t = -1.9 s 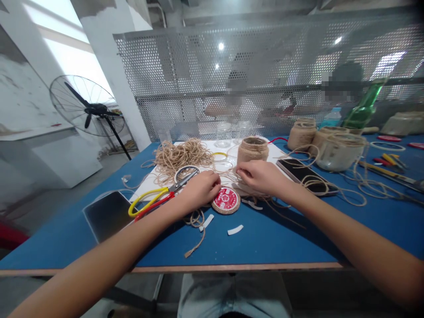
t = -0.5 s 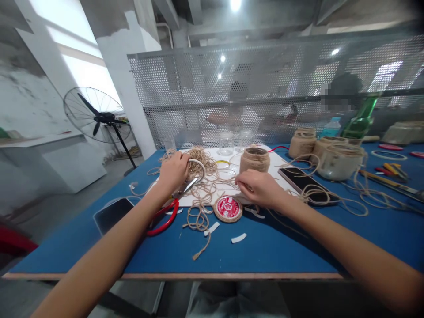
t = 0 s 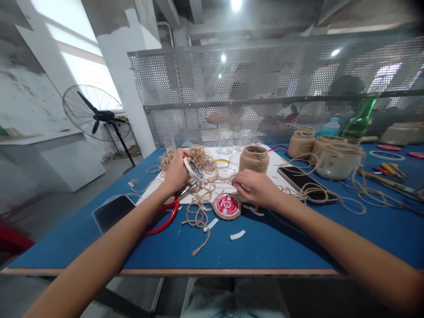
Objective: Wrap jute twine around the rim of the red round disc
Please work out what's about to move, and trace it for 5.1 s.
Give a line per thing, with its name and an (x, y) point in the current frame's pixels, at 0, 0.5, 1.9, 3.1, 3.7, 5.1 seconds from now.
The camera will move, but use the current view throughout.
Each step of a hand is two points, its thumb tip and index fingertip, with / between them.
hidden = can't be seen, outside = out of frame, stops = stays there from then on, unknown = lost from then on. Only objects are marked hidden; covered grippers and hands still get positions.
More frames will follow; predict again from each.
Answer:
thin white tape roll: (193, 169) (187, 162) (223, 175) (223, 178) (223, 183) (224, 184)
left hand: (188, 159)/(189, 157) (184, 157)/(183, 153) (215, 178)/(219, 164) (217, 177)/(219, 174) (223, 184)/(226, 179) (220, 188)/(226, 182)
right hand: (238, 185)/(236, 188) (236, 187)/(235, 191) (236, 186)/(233, 189) (236, 184)/(234, 188) (234, 188)/(227, 189) (232, 192)/(232, 195)

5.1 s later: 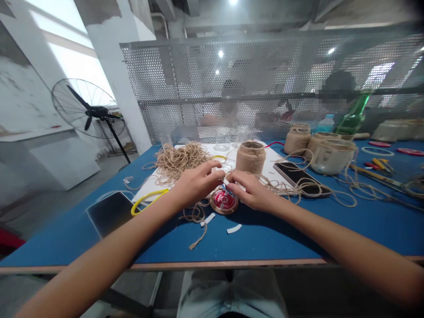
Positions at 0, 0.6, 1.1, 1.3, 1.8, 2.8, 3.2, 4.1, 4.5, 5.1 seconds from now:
thin white tape roll: (221, 178) (218, 173) (230, 171) (232, 172) (233, 177) (241, 173) (241, 178) (254, 200) stops
left hand: (217, 182)/(223, 176) (206, 169)/(207, 161) (218, 177)/(221, 169) (222, 180)/(224, 173) (221, 179)/(220, 172) (225, 185)/(225, 186) (224, 185)/(225, 187) (218, 184)/(218, 189) (218, 185)/(219, 191) (217, 187)/(216, 196)
right hand: (229, 186)/(228, 189) (232, 183)/(230, 191) (227, 185)/(238, 191) (225, 185)/(233, 190) (223, 188)/(231, 191) (240, 183)/(241, 191) (239, 181)/(236, 190) (245, 189)/(249, 189) (243, 187)/(246, 189) (232, 187)/(231, 190)

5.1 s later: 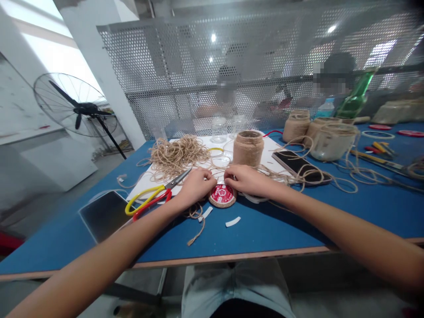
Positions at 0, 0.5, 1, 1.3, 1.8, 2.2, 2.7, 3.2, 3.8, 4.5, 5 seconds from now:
red round disc with twine-wrapped rim: (222, 195) (222, 195) (222, 195) (222, 195) (222, 195) (222, 196) (222, 183) (223, 181) (222, 177) (221, 166) (224, 171)
left hand: (213, 181)/(212, 190) (213, 182)/(212, 188) (214, 181)/(212, 186) (216, 181)/(212, 184) (215, 181)/(215, 182) (215, 181)/(216, 183) (217, 172)/(217, 176) (218, 173)/(218, 177) (223, 172)/(221, 177) stops
right hand: (229, 180)/(228, 184) (227, 181)/(227, 183) (226, 181)/(227, 183) (226, 181)/(227, 183) (226, 183)/(227, 185) (226, 183)/(226, 185) (225, 174)/(227, 174) (227, 169)/(226, 163) (227, 171)/(228, 174) stops

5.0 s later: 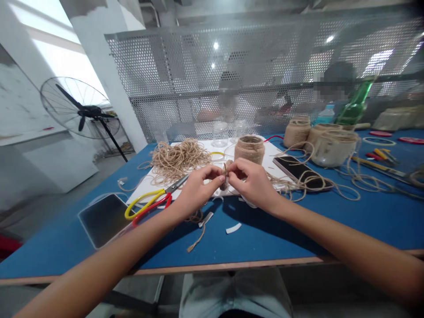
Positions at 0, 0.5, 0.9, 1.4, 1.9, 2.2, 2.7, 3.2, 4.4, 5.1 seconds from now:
left hand: (224, 178)/(224, 181) (222, 182)/(222, 185) (220, 182)/(223, 186) (221, 183)/(223, 187) (220, 180)/(222, 184) (220, 181)/(222, 185) (220, 176)/(220, 180) (215, 175)/(218, 174) (217, 176)/(214, 178) (217, 177)/(213, 180)
right hand: (232, 176)/(231, 180) (229, 179)/(231, 182) (227, 179)/(231, 182) (227, 178)/(230, 183) (227, 176)/(229, 181) (227, 177)/(230, 182) (236, 169)/(238, 175) (232, 163)/(225, 170) (224, 178)/(219, 184) (223, 180)/(220, 187)

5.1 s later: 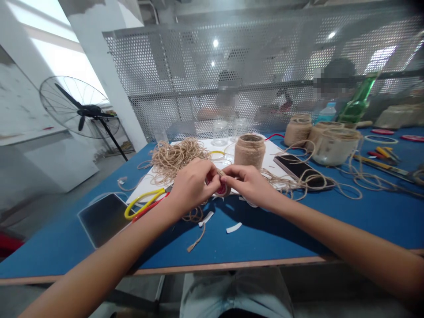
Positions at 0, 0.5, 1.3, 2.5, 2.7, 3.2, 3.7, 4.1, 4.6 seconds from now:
left hand: (217, 176)/(213, 179) (216, 177)/(212, 179) (216, 178)/(212, 180) (217, 177)/(213, 179) (218, 177)/(213, 179) (207, 170)/(205, 171) (186, 156)/(181, 162) (205, 165)/(208, 165) (215, 175)/(217, 178)
right hand: (224, 179)/(220, 186) (224, 179)/(219, 184) (224, 179)/(219, 186) (223, 179)/(222, 187) (223, 178)/(222, 186) (225, 174)/(222, 180) (228, 168)/(226, 173) (227, 169)/(226, 173) (229, 170)/(229, 175)

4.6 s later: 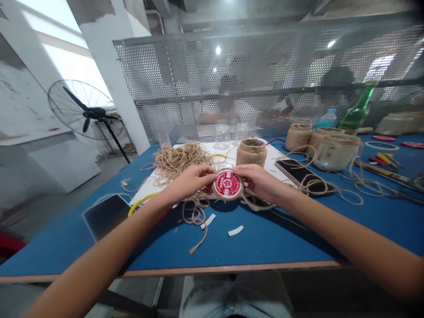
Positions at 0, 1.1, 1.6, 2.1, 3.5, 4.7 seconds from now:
red round disc with twine-wrapped rim: (227, 184) (234, 187) (235, 190) (234, 191) (231, 191) (228, 196)
left hand: (219, 178)/(220, 181) (228, 188)/(228, 186) (231, 191)/(229, 190) (229, 187)/(228, 189) (226, 182)/(226, 186) (224, 180)/(221, 183)
right hand: (232, 173)/(232, 178) (234, 169)/(227, 159) (235, 173)/(232, 172) (235, 174)/(237, 175) (232, 173)/(230, 182) (228, 180)/(226, 186)

